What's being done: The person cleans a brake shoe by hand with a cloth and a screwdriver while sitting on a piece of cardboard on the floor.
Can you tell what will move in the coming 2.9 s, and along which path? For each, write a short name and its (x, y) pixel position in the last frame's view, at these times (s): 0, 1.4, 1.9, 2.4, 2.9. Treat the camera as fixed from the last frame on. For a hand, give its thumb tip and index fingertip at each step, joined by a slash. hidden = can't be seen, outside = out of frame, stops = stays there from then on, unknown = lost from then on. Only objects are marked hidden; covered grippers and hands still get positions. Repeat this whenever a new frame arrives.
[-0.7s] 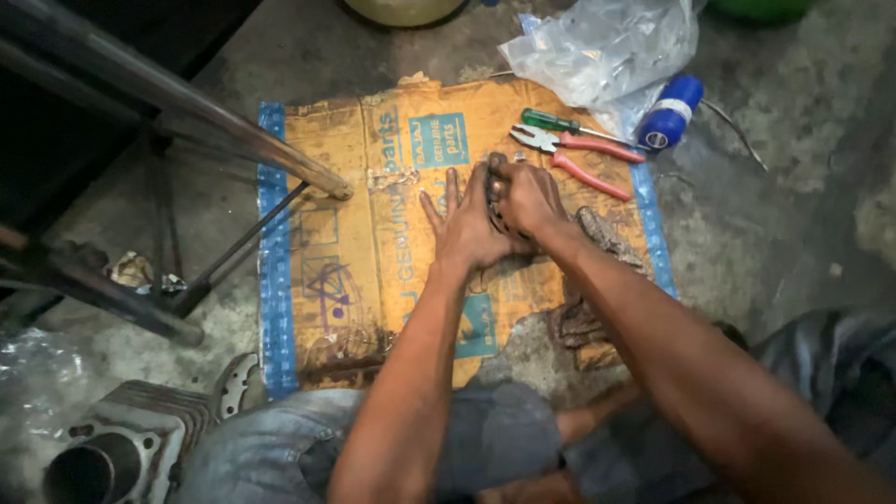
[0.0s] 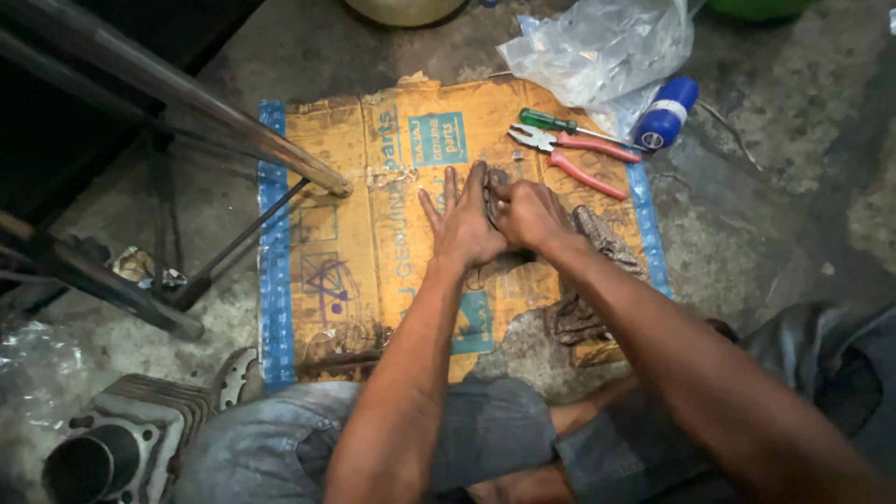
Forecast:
left hand: (527, 238)/(478, 154) (532, 246)/(476, 158) (531, 252)/(478, 166) (535, 262)/(473, 162) (537, 258)/(476, 164)

